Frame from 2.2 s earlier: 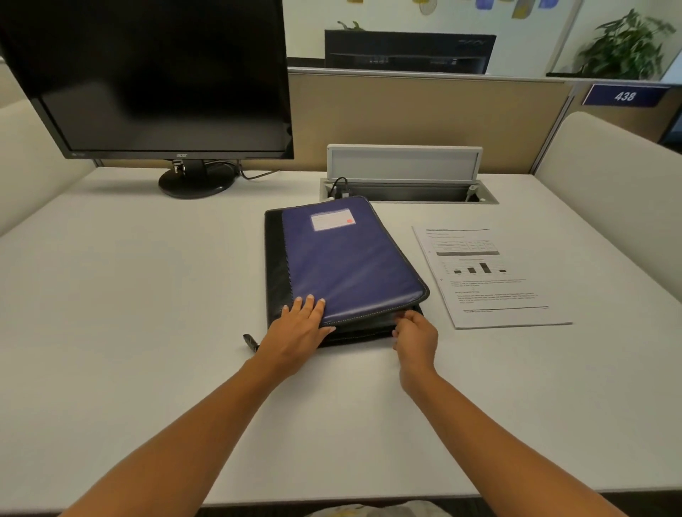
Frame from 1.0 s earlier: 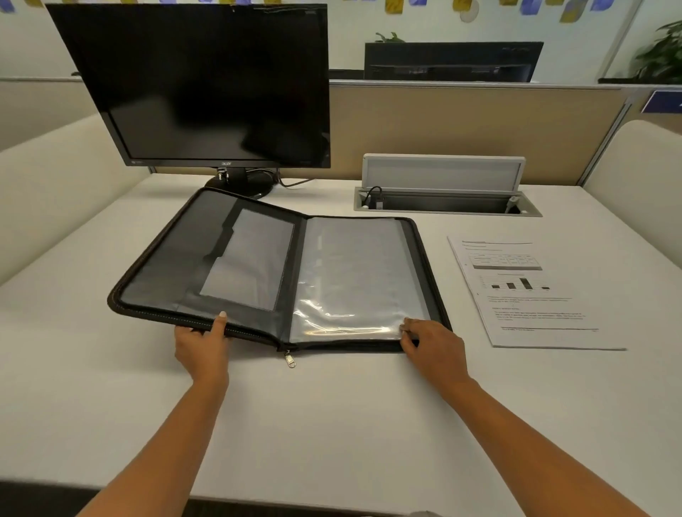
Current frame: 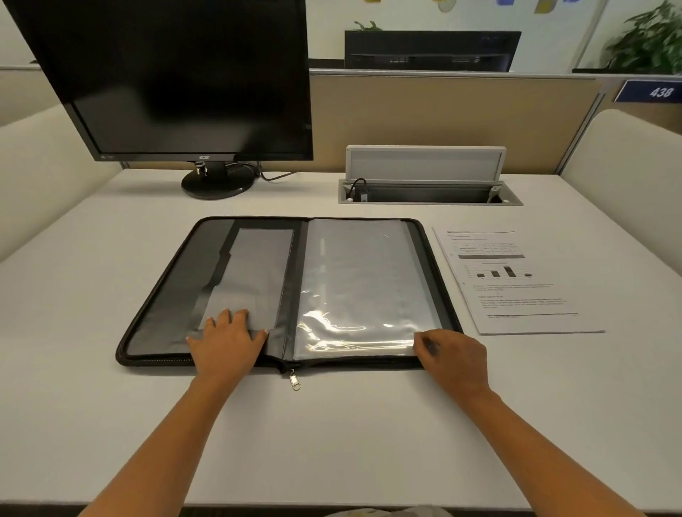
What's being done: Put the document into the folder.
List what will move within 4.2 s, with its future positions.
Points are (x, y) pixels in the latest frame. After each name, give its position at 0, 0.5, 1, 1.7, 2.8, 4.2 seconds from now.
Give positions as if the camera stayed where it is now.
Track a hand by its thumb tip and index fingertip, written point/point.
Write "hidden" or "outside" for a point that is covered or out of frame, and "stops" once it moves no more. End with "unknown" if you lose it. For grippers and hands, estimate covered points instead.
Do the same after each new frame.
blue and black zip folder: (298, 288) (296, 302) stops
printed paper document: (506, 278) (506, 278) (506, 278) (504, 278) (396, 197) (433, 173)
left hand: (264, 327)/(243, 310) (275, 317)/(250, 323) (428, 281)/(415, 279) (492, 265)/(471, 267) (363, 217)/(365, 206) (359, 270)/(354, 248)
right hand: (418, 336)/(423, 351) (420, 334)/(435, 358) (479, 287)/(485, 286) (536, 278)/(570, 279) (436, 207)/(440, 198) (440, 200)/(445, 196)

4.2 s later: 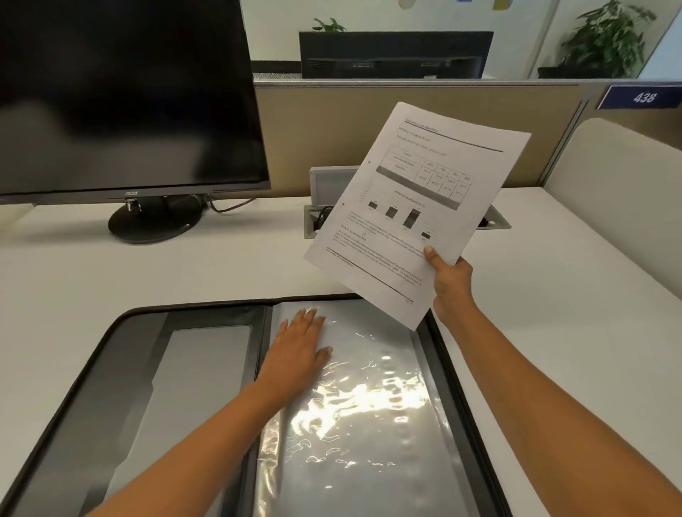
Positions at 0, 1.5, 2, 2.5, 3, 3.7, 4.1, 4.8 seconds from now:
blue and black zip folder: (259, 421) (264, 400) (263, 403) (258, 402) (256, 401) (262, 392) (267, 390) (269, 393)
printed paper document: (413, 213) (352, 195) (350, 200) (329, 230) (339, 240) (343, 238) (347, 238) (351, 242)
left hand: (331, 340)/(324, 307) (334, 314)/(330, 312) (337, 322)/(340, 312) (339, 318)/(336, 303) (339, 314)/(329, 306) (316, 300)/(318, 301) (314, 305)/(311, 303) (304, 305)/(303, 304)
right hand: (425, 246)/(430, 240) (358, 229)/(360, 223) (357, 231)/(359, 225) (352, 251)/(350, 246) (364, 259)/(360, 254) (369, 252)/(366, 246) (371, 254)/(370, 248) (375, 257)/(374, 251)

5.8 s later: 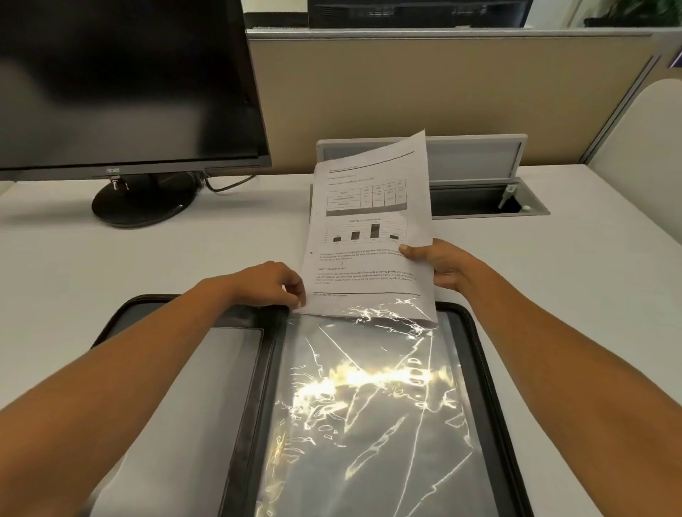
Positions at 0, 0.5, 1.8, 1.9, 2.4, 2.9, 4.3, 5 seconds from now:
printed paper document: (369, 232) (356, 251) (365, 328) (363, 338) (366, 367) (366, 381) (365, 454) (366, 485)
left hand: (300, 303)/(305, 305) (299, 264)/(286, 248) (305, 290)/(308, 289) (305, 276)/(307, 278) (303, 273)/(304, 266) (355, 330)/(341, 296) (389, 388)/(371, 330) (393, 447)/(373, 358)
right hand: (396, 253)/(393, 246) (384, 268)/(380, 262) (411, 258)/(406, 258) (407, 266)/(401, 266) (410, 256)/(403, 254) (373, 262)/(377, 264) (337, 305)/(367, 318) (340, 325)/(357, 322)

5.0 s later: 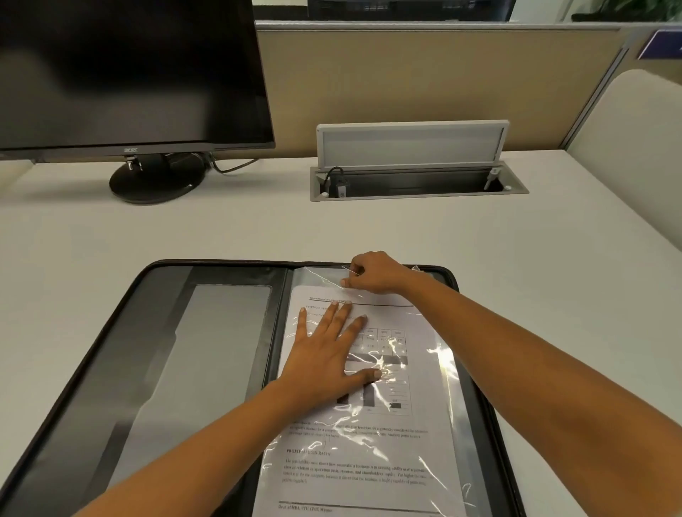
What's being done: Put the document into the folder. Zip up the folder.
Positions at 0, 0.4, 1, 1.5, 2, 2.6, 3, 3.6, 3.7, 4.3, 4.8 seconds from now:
blue and black zip folder: (270, 375) (270, 375) (270, 375) (270, 375) (270, 375) (270, 375) (268, 351) (267, 378) (265, 384) (361, 465) (392, 376)
printed paper document: (360, 397) (361, 403) (359, 358) (359, 358) (359, 358) (359, 358) (359, 358) (359, 358) (359, 358) (359, 358) hidden
left hand: (383, 370)/(367, 307) (386, 366)/(367, 305) (378, 338)/(361, 287) (373, 310)/(354, 267) (349, 330)/(331, 283) (187, 340)/(145, 324) (125, 380)/(84, 400) (60, 343)/(52, 371) (30, 320)/(36, 353) (287, 333)/(315, 330) (295, 494)/(314, 402)
right hand: (338, 281)/(353, 279) (335, 282)/(350, 284) (359, 253)/(356, 238) (370, 297)/(376, 279) (391, 298)/(394, 278) (429, 350)/(444, 323) (433, 380)/(454, 348) (438, 391)/(453, 364) (437, 387)/(450, 365) (435, 314)/(380, 309) (476, 397)/(475, 379)

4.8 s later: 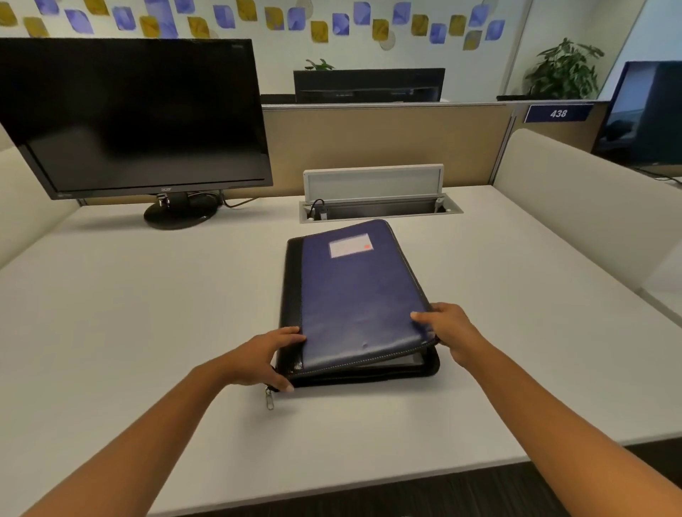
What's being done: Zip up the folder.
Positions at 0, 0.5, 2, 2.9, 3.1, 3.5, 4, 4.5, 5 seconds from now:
blue and black zip folder: (355, 301) (351, 297) (350, 276) stops
left hand: (294, 384)/(306, 333) (299, 374)/(308, 330) (280, 360)/(283, 361) (280, 358)/(277, 360) (277, 353)/(273, 358) (270, 346)/(267, 351) (265, 343)/(259, 349) (311, 340)/(300, 306) (306, 334)/(300, 307)
right hand: (411, 316)/(414, 312) (400, 330)/(422, 315) (280, 371)/(295, 362) (295, 348)/(298, 359) (304, 344)/(307, 357) (320, 350)/(318, 356) (344, 342)/(345, 356) (348, 350)/(345, 352) (325, 349)/(328, 352)

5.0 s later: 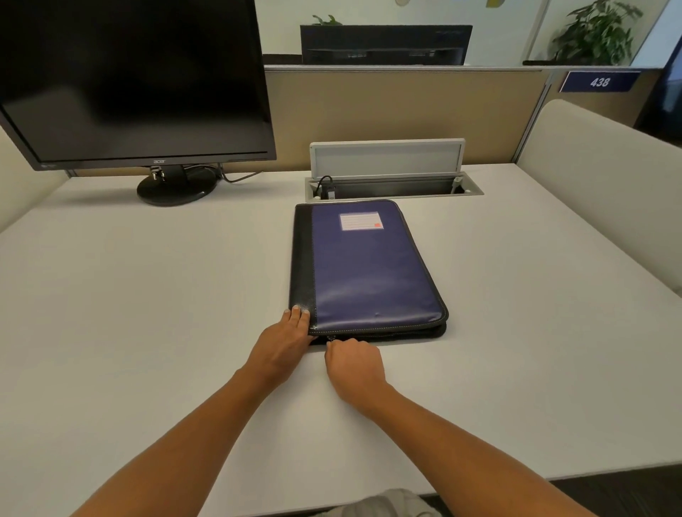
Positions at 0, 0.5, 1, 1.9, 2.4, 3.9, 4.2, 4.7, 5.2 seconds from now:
blue and black zip folder: (363, 267) (365, 267) (365, 266) (365, 268) (366, 268) (340, 276) stops
left hand: (313, 330)/(307, 299) (321, 329)/(312, 303) (323, 329)/(316, 302) (326, 329)/(315, 305) (332, 329)/(315, 308) (358, 344)/(352, 315) (390, 348)/(375, 307) (385, 340)/(377, 307) (379, 338)/(370, 311)
right hand: (334, 348)/(336, 349) (371, 348)/(367, 352) (349, 347)/(348, 345) (421, 336)/(419, 342) (432, 326)/(432, 340) (414, 340)/(423, 361) (411, 340)/(408, 342) (400, 348)/(399, 347) (404, 337)/(401, 337)

